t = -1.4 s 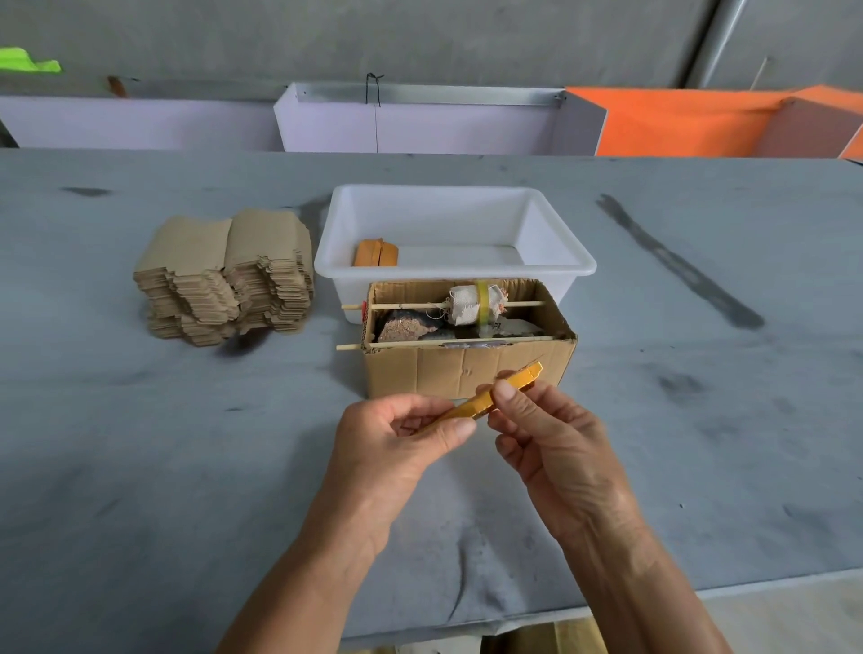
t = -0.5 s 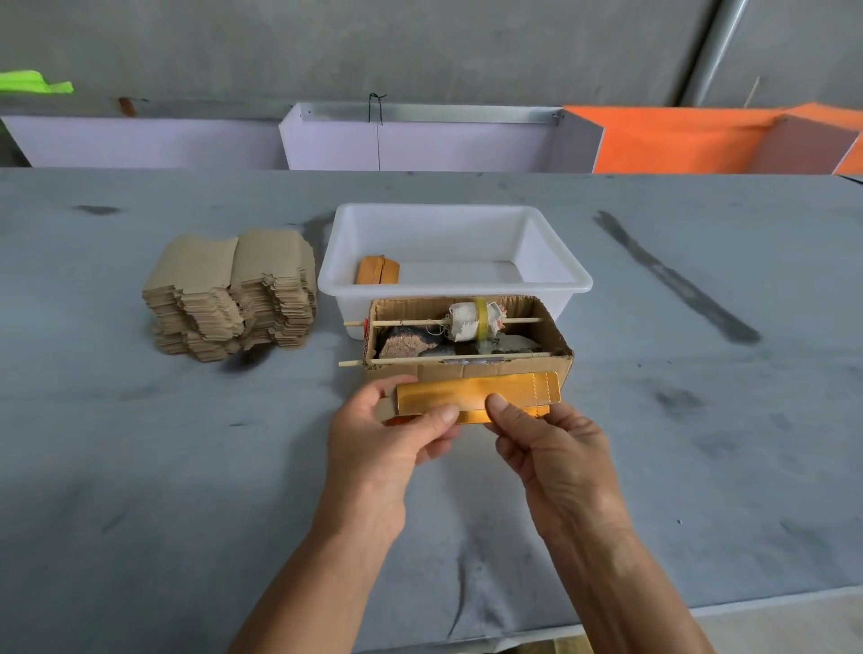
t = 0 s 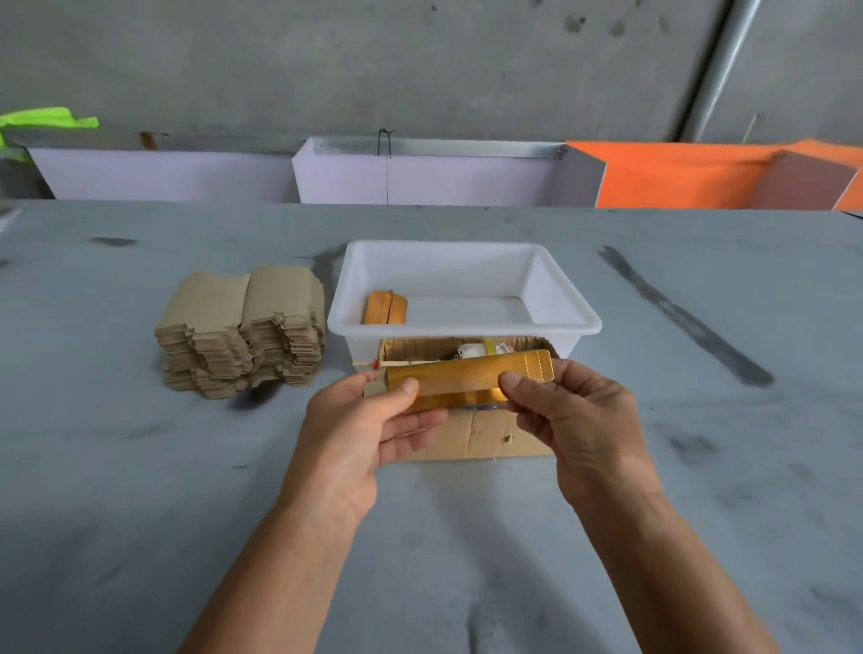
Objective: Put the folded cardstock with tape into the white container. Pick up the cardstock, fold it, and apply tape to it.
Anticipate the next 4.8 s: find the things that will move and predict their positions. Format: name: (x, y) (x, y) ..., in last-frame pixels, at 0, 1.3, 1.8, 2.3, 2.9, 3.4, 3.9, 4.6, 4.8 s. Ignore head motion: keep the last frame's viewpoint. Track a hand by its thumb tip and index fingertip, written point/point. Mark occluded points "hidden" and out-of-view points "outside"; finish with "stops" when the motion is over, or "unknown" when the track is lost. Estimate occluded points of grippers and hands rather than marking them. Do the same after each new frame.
folded gold cardstock sleeve: (462, 380) (394, 301) (383, 296) (380, 301) (379, 300) (371, 305) stops
left hand: (419, 385)/(414, 368) (362, 285)/(376, 287) (370, 296)/(386, 299) (384, 312)/(381, 327) (391, 314)/(385, 333) (357, 307)/(366, 313) (290, 317)/(273, 317) (240, 337)/(229, 346) (209, 328)/(213, 347)
right hand: (499, 382)/(512, 375) (396, 288)/(398, 281) (385, 292)/(388, 286) (392, 311)/(385, 314) (390, 320)/(388, 312) (370, 274)/(390, 287) (304, 298)/(295, 280) (281, 326)/(270, 318) (280, 321)/(269, 316)

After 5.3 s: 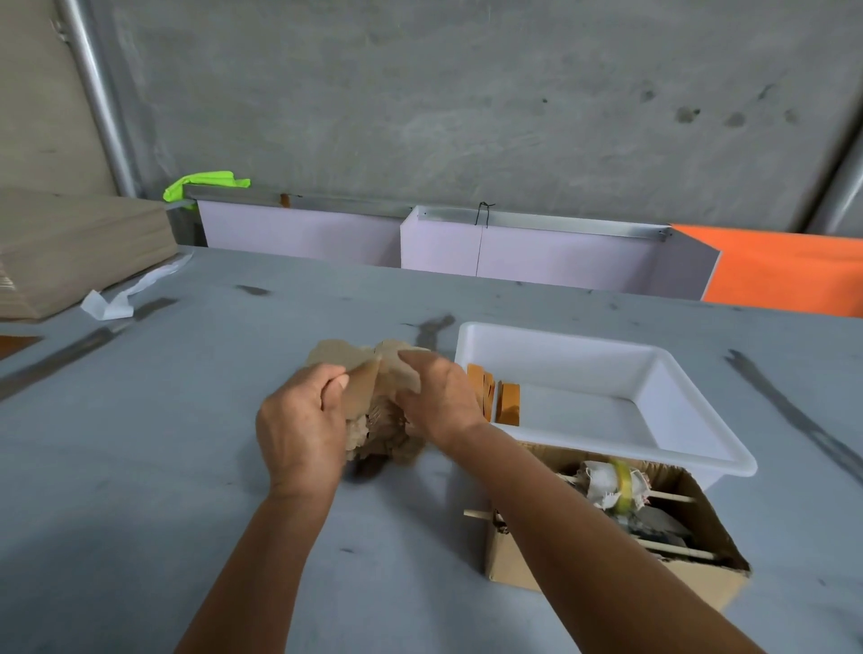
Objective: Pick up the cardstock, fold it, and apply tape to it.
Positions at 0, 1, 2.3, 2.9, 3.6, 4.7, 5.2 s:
gold cardstock with brown back: (375, 376) (553, 519) outside outside outside outside outside
left hand: (337, 375)/(342, 374) (483, 467)/(494, 461) outside outside outside outside/(531, 632) (567, 629)/(550, 576)
right hand: (405, 383)/(394, 369) (631, 520)/(636, 520) outside outside outside outside/(658, 640) outside

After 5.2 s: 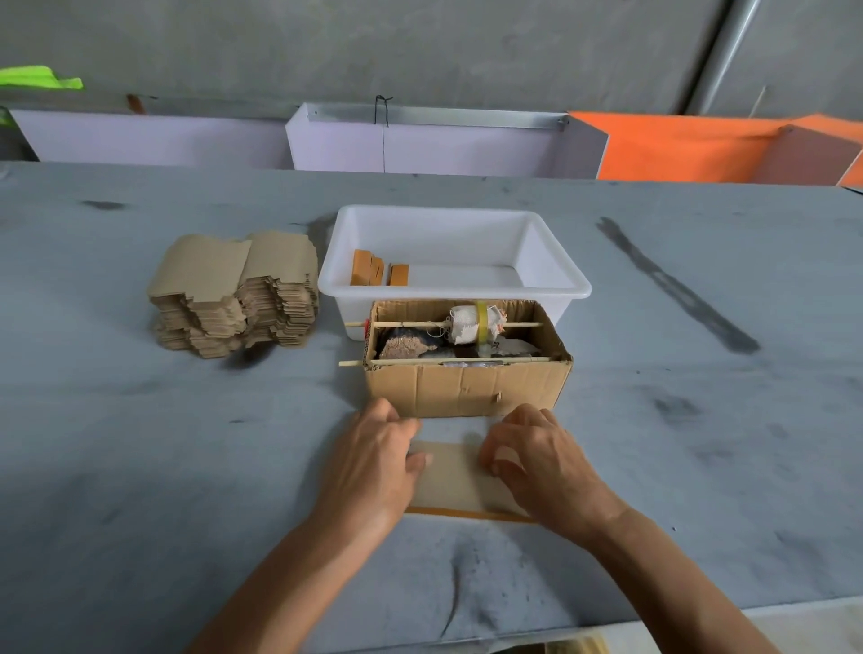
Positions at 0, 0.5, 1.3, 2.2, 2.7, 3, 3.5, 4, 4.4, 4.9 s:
gold cardstock with brown back: (457, 479) (460, 488) (457, 495) (475, 497) (460, 497) (458, 498) (456, 507) (446, 508) (448, 454) (463, 438)
left hand: (435, 435)/(424, 403) (427, 451)/(428, 441) (433, 446)/(446, 451) (435, 539)/(434, 517) (391, 479)/(427, 461) (428, 455)/(413, 452) (432, 460)/(427, 457) (425, 464)/(437, 450) (413, 439)/(422, 433) (426, 427)/(438, 428)
right hand: (490, 451)/(470, 447) (487, 458)/(471, 436) (486, 456)/(477, 461) (509, 478)/(491, 493) (527, 494)/(503, 471) (509, 474)/(489, 464) (494, 462)/(484, 455) (490, 456)/(486, 464) (514, 495)/(504, 432) (515, 437)/(510, 415)

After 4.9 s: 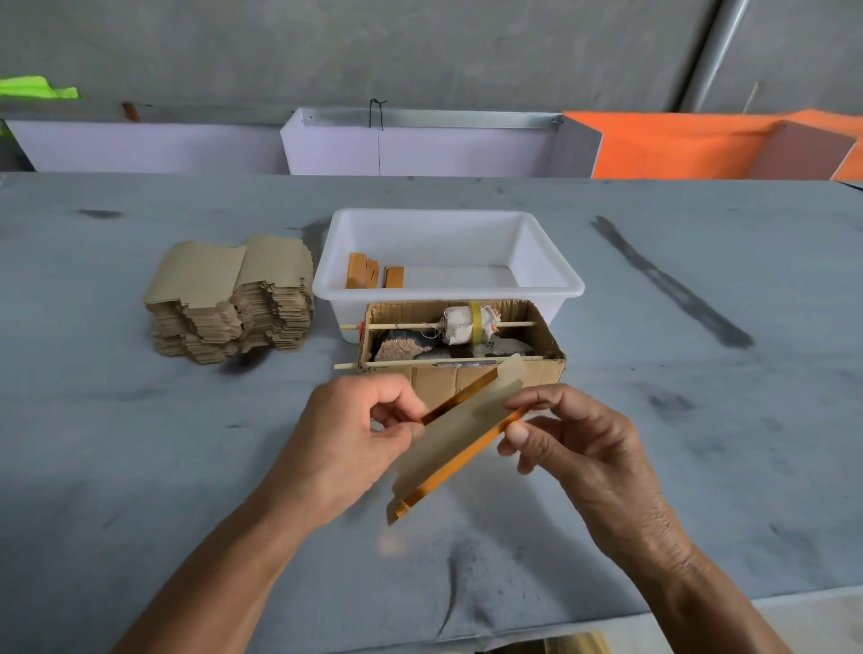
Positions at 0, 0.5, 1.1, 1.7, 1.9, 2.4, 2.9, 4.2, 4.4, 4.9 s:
gold cardstock with brown back: (456, 437) (473, 428) (484, 428) (469, 426) (475, 426) (463, 433) (464, 437) (474, 446) (474, 451) (467, 455)
left hand: (421, 427)/(432, 428) (444, 439)/(465, 435) (470, 461)/(467, 444) (454, 464)/(459, 434) (470, 434)/(466, 425) (448, 445)/(449, 437) (455, 444)/(458, 435) (472, 474)/(467, 441) (477, 460)/(469, 440) (471, 470)/(465, 445)
right hand: (507, 434)/(502, 413) (515, 406)/(508, 394) (512, 418)/(514, 410) (515, 419)/(504, 418) (514, 420)/(503, 420) (506, 435)/(500, 433) (508, 434)/(507, 436) (500, 443)/(510, 445) (500, 441)/(506, 441) (500, 431)/(492, 443)

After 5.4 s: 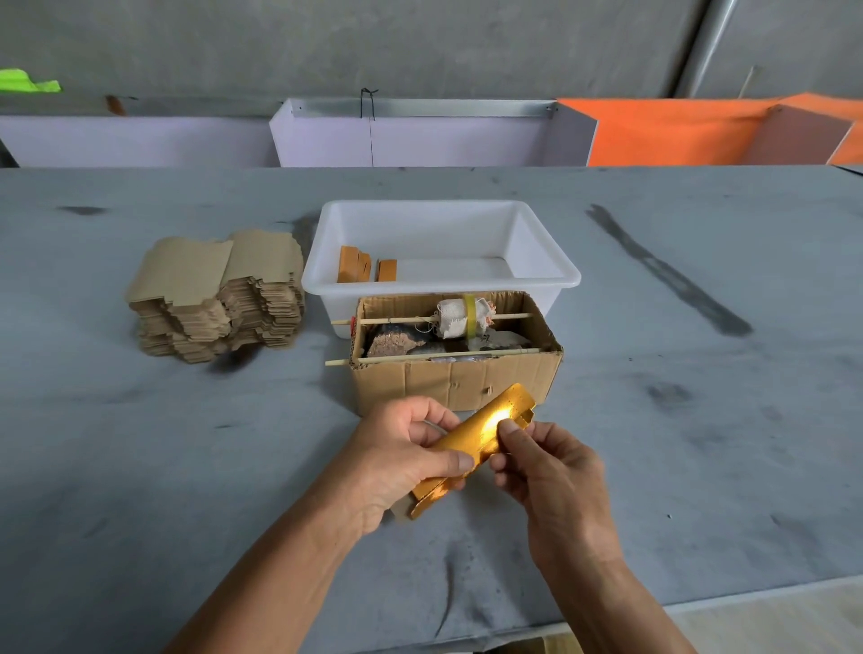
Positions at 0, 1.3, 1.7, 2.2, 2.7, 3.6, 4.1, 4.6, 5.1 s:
gold cardstock with brown back: (467, 446) (456, 405) (446, 406) (451, 416) (443, 415) (416, 414) (399, 418) stops
left hand: (472, 468)/(464, 433) (455, 413)/(452, 418) (441, 413)/(439, 417) (410, 412)/(433, 424) (424, 412)/(434, 420) (425, 425)/(420, 424) (409, 430)/(401, 427) stops
right hand: (501, 421)/(495, 434) (482, 411)/(488, 422) (480, 420)/(487, 430) (490, 425)/(491, 432) (483, 426)/(481, 431) (480, 413)/(470, 423) (497, 315)/(515, 338) (473, 348)/(500, 343) (478, 359)/(494, 350)

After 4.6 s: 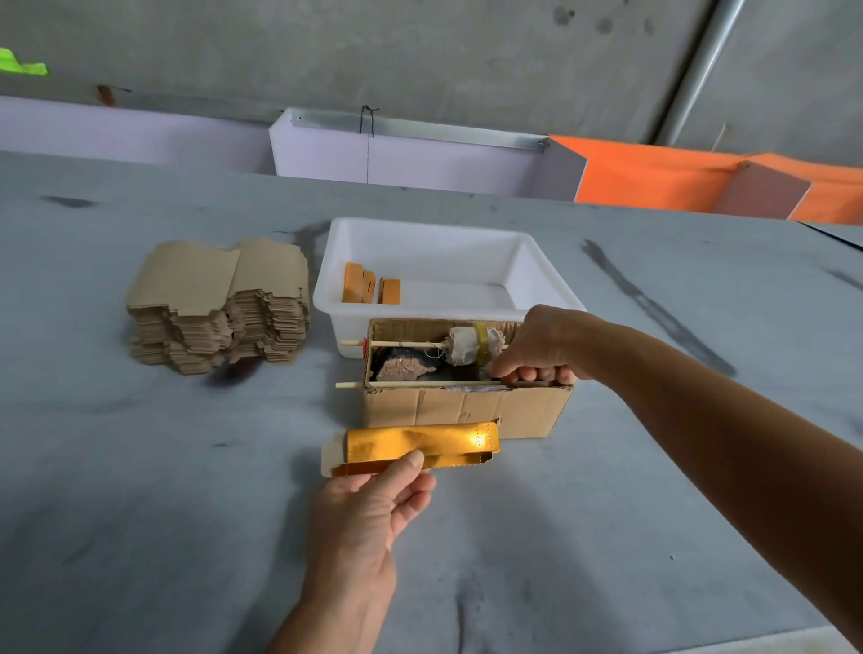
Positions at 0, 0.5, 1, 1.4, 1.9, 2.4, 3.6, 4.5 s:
gold cardstock with brown back: (414, 448) (416, 447) (418, 448) (419, 446) (418, 446) (419, 443) (433, 423) (432, 426)
left hand: (419, 457)/(410, 453) (421, 456)/(411, 453) (420, 456)/(412, 450) (422, 453)/(414, 449) (423, 454)/(415, 451) (426, 453)/(417, 452) (445, 429)/(442, 416) (441, 435)/(430, 422)
right hand: (485, 378)/(515, 375) (489, 389)/(509, 382) (491, 383)/(507, 372) (498, 375)/(508, 363) (503, 377)/(508, 368) (499, 380)/(506, 379) (497, 381)/(506, 406) (493, 397)/(490, 417)

